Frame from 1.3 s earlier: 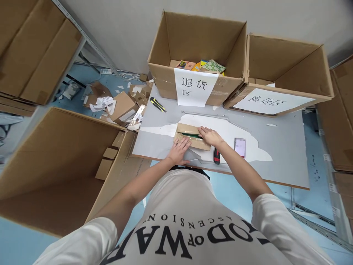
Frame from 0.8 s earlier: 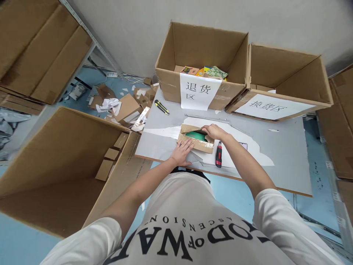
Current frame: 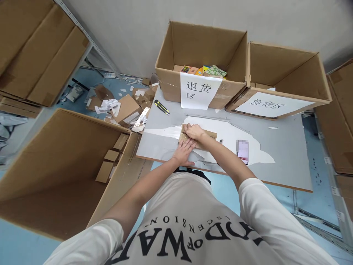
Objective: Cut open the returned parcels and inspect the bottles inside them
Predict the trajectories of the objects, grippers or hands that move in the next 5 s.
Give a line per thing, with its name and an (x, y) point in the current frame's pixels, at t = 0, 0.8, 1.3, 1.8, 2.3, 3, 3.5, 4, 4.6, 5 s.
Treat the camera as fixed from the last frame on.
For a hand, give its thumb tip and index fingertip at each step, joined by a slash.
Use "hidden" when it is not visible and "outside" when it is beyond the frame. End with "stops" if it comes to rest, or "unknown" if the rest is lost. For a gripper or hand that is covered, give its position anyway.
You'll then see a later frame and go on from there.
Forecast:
left hand: (195, 165)/(196, 143) (195, 165)/(197, 143) (187, 148)/(190, 133) (181, 143)/(188, 126) (180, 145)/(187, 127) (180, 143)/(186, 128) (180, 144)/(186, 127) (181, 144)/(186, 128) (195, 139)/(195, 140) (192, 144)/(191, 137)
right hand: (186, 131)/(185, 127) (195, 117)/(201, 120) (205, 143)/(201, 136) (192, 145)/(194, 136) (178, 135)/(186, 132) (180, 135)/(182, 137) (191, 151)/(187, 144) (201, 157)/(197, 152) (202, 145)/(197, 145) (208, 145)/(210, 142)

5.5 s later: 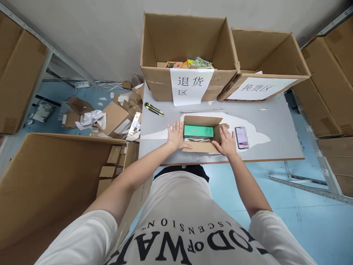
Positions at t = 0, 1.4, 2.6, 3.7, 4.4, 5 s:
small brown cardboard shipping box: (201, 133) (201, 133) (198, 136) hidden (193, 111) (193, 111)
green and white product box: (199, 132) (200, 131) (206, 138) (236, 147) (227, 148) (229, 144)
left hand: (191, 147)/(183, 123) (190, 147)/(180, 124) (186, 152)/(188, 143) unknown
right hand: (213, 142)/(219, 128) (192, 140)/(183, 130) (209, 137)/(210, 129) (233, 146)/(241, 138) (210, 148)/(211, 141) (209, 147)/(207, 136)

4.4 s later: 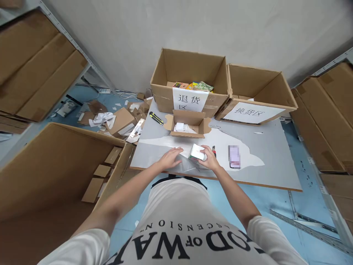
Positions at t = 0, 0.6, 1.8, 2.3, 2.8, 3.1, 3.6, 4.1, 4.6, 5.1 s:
left hand: (180, 160)/(183, 149) (198, 161)/(197, 143) (197, 160)/(196, 144) (194, 158)/(201, 148) (199, 161)/(203, 154) (199, 161)/(200, 152) (199, 163)/(195, 153) (197, 160)/(195, 150) (197, 162)/(196, 153) (197, 161)/(194, 153)

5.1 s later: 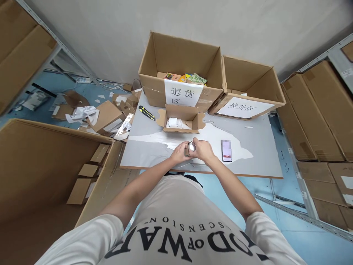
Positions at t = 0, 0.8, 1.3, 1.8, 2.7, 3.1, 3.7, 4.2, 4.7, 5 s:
green and white product box: (190, 150) (184, 147) (196, 165) stops
pink bottle with silver lid: (192, 146) (199, 136) (204, 139) (200, 135) (204, 135) (202, 137) (203, 139) (200, 142) (199, 139) (198, 139)
left hand: (192, 157)/(189, 150) (185, 153)/(182, 139) (189, 155)/(193, 140) (195, 158)/(190, 141) (191, 149)/(198, 145) (197, 156)/(196, 142) (195, 154)/(196, 142) (192, 156)/(201, 149) (198, 162)/(192, 143) (199, 159)/(191, 144)
right hand: (192, 151)/(194, 145) (211, 132)/(210, 122) (217, 112)/(214, 114) (217, 111)/(209, 115) (218, 113)/(210, 111) (213, 116)/(208, 114) (224, 117)/(210, 112) (216, 121)/(204, 114) (210, 122)/(203, 113) (207, 122)/(203, 113)

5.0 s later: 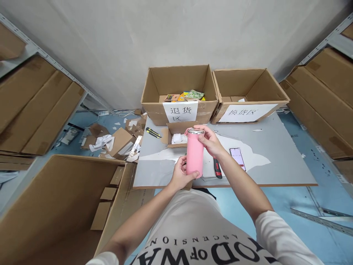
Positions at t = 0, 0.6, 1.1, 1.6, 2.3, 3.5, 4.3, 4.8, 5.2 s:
green and white product box: (188, 183) (188, 183) (188, 183) (188, 183) (188, 183) (189, 166) (187, 165) stops
left hand: (199, 174)/(191, 159) (194, 173)/(191, 159) (191, 170)/(194, 157) (194, 169)/(187, 154) (180, 163)/(186, 158) (184, 161)/(188, 156) (184, 161)/(188, 156) (183, 159)/(186, 151) (184, 160)/(183, 148)
right hand: (198, 137)/(195, 128) (203, 135)/(197, 125) (202, 137)/(198, 124) (201, 133)/(202, 119) (211, 131)/(208, 123) (199, 158)/(202, 146) (193, 163)/(191, 159) (195, 168)/(192, 162) (197, 165)/(193, 160)

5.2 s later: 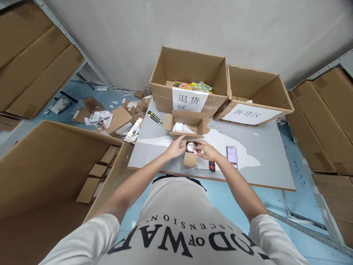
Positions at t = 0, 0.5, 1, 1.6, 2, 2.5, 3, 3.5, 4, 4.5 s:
green and white product box: (190, 151) (190, 150) (192, 149) (190, 148) (190, 149) (191, 150) (195, 152) (208, 149) (231, 137) (278, 73)
left hand: (185, 148)/(185, 137) (182, 163)/(191, 150) (187, 156)/(191, 149) (188, 149)/(185, 142) (185, 155)/(185, 148) (184, 158)/(185, 151) (175, 151)/(176, 146) (174, 137)/(166, 123) (175, 138)/(178, 134) (175, 138)/(179, 133)
right hand: (196, 155)/(193, 151) (198, 158)/(195, 149) (196, 157)/(194, 151) (190, 155)/(191, 148) (189, 157)/(191, 149) (189, 159)/(192, 150) (196, 157)/(201, 151) (214, 150)/(222, 146) (242, 135)/(251, 133) (283, 71)/(297, 69)

